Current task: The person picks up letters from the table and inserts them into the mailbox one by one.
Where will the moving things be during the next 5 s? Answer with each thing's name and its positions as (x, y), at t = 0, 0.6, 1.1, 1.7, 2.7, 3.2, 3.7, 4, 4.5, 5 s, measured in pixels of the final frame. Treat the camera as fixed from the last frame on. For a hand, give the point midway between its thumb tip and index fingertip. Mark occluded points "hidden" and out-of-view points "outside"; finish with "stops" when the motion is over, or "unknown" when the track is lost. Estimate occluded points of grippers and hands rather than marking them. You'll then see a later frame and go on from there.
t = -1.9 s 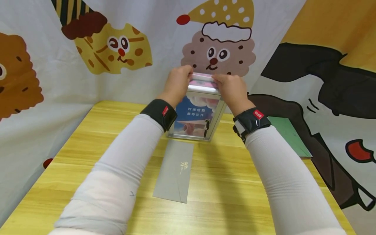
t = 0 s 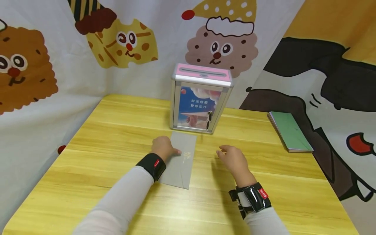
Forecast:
gray envelope with gold print: (179, 159) (177, 160) (177, 160) (175, 162) (203, 136) (218, 104) (228, 63) (226, 50) (220, 50) (213, 55)
left hand: (175, 152) (174, 154) (172, 155) (168, 154) (197, 131) (204, 104) (206, 68) (206, 51) (201, 52) (196, 62)
right hand: (221, 150) (221, 152) (222, 153) (224, 154) (220, 144) (232, 119) (242, 78) (240, 61) (233, 63) (231, 60)

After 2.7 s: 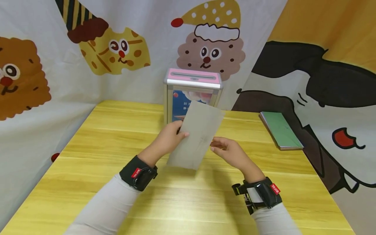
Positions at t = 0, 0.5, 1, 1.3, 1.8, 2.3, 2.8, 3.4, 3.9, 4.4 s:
gray envelope with gold print: (195, 136) (207, 104) (213, 65) (211, 53) (206, 54) (200, 59) (197, 65) (200, 67) (197, 68) (196, 72)
left hand: (190, 132) (195, 106) (194, 71) (193, 56) (189, 57) (186, 66) (186, 68) (191, 63) (190, 64) (187, 73)
right hand: (213, 144) (222, 119) (229, 80) (227, 64) (220, 66) (219, 63) (218, 63) (217, 69) (213, 65) (211, 72)

